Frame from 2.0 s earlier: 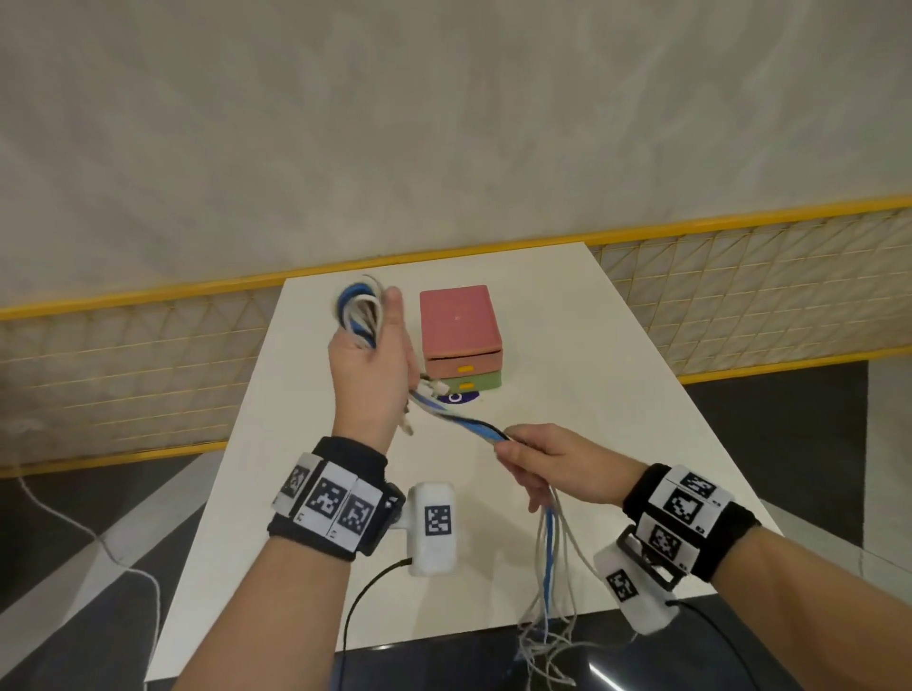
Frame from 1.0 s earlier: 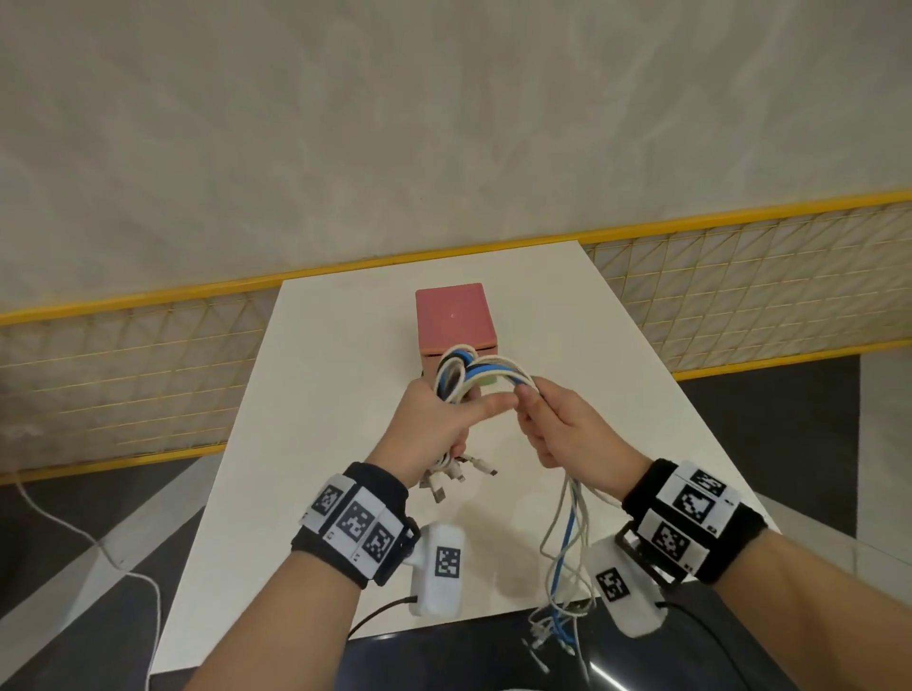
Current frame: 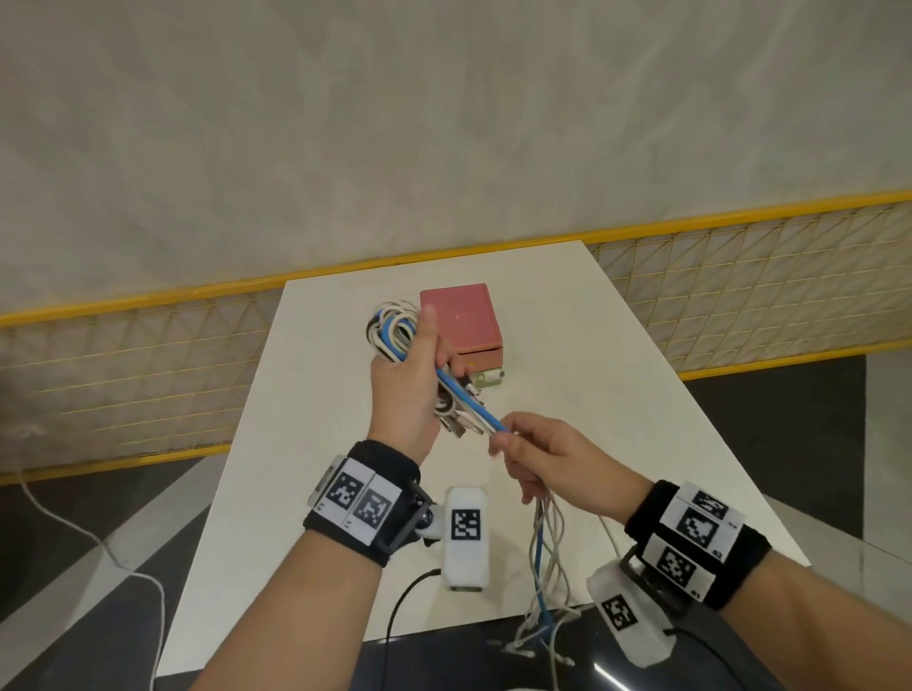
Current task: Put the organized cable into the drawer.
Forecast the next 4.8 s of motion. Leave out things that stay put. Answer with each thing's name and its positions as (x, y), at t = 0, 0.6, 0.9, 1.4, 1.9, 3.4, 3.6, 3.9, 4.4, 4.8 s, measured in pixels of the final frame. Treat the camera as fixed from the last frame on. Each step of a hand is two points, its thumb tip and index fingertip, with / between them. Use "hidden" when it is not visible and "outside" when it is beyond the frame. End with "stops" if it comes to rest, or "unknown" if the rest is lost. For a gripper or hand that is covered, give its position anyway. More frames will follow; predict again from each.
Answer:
bundle of white, blue and black cables: (420, 363) (389, 360) (455, 402) (431, 384) (432, 368) (453, 402) (442, 398) (437, 385) (434, 369) (388, 348)
left hand: (436, 307)/(439, 357) (410, 316)/(394, 312) (506, 400)/(481, 401) (466, 357)/(457, 380) (464, 337)/(462, 354) (482, 411)/(467, 411) (464, 398)/(446, 384) (470, 362)/(455, 381) (466, 347)/(460, 345) (410, 324)/(405, 327)
right hand: (494, 435)/(495, 452) (504, 448)/(540, 461) (492, 419)/(514, 433) (524, 391)/(523, 410) (460, 391)/(448, 379) (464, 395)/(454, 351) (482, 404)/(458, 365) (491, 370)/(478, 373) (445, 414)/(446, 342) (490, 416)/(476, 416)

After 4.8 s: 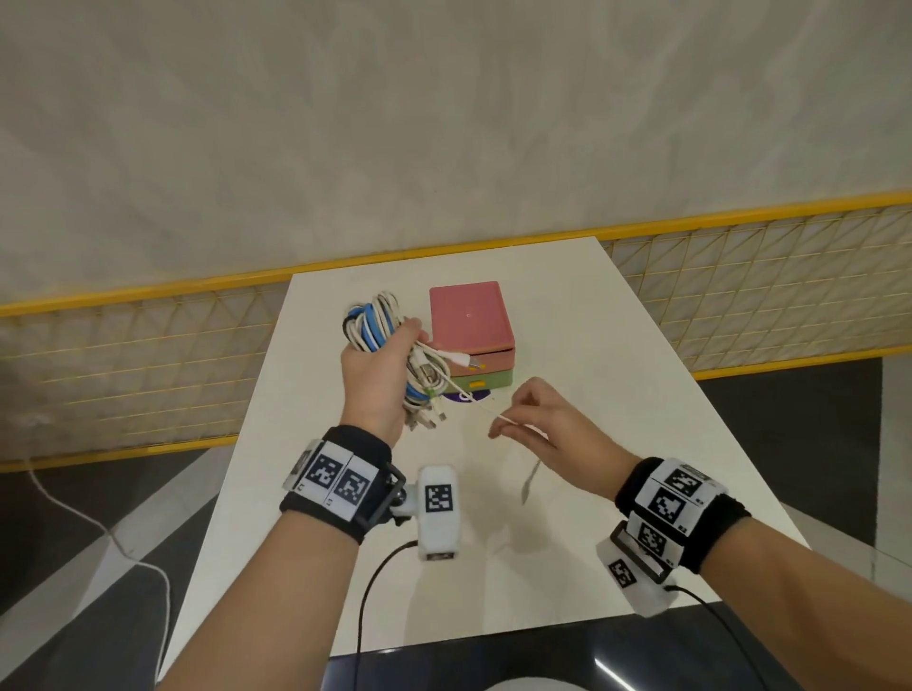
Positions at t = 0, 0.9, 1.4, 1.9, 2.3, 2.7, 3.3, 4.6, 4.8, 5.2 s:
bundle of white, blue and black cables: (399, 352) (420, 362) (450, 387) (451, 394) (455, 390) (440, 396) (456, 374) (492, 392) stops
green drawer with yellow handle: (482, 380) (482, 380) (482, 380) (482, 380) (482, 380) (482, 380) (482, 380) (486, 414) (489, 397) (477, 400)
left hand: (422, 328)/(417, 331) (445, 342)/(437, 342) (480, 368)/(467, 365) (477, 393)/(477, 389) (489, 388)/(468, 364) (451, 409)/(443, 393) (451, 397)/(452, 331) (487, 405)/(481, 392) (483, 402)/(479, 395) (496, 413)/(482, 403)
right hand: (504, 425)/(489, 424) (510, 438)/(497, 455) (485, 392)/(479, 355) (504, 374)/(487, 347) (492, 378)/(482, 379) (483, 386)/(468, 379) (506, 401)/(526, 378) (519, 408)/(514, 382) (516, 407)/(507, 363) (505, 408)/(492, 375)

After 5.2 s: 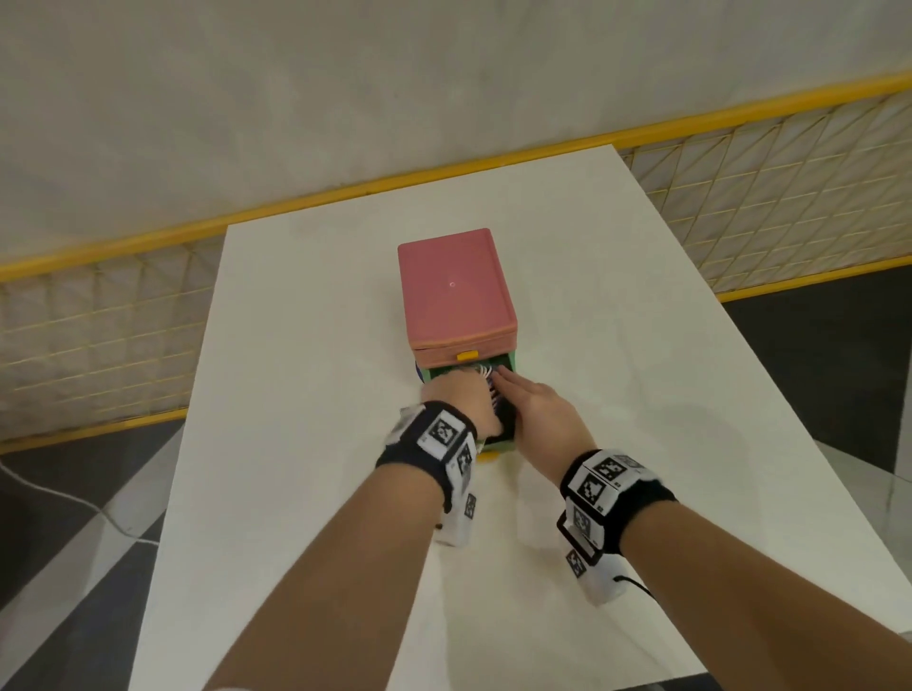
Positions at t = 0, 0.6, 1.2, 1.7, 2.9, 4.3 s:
bundle of white, blue and black cables: (489, 385) (481, 370) (495, 368) (475, 394) (473, 389) (464, 370)
green drawer with yellow handle: (477, 403) (477, 403) (477, 403) (477, 403) (479, 410) (479, 371)
left hand: (497, 415)/(478, 401) (484, 391)/(459, 371) (492, 388)/(464, 365) (454, 435)/(459, 399) (421, 373)/(438, 306) (428, 373)/(442, 312)
right hand: (508, 411)/(490, 367) (502, 418)/(483, 361) (502, 418)/(482, 360) (527, 416)/(472, 373) (502, 428)/(472, 393) (488, 387)/(460, 373)

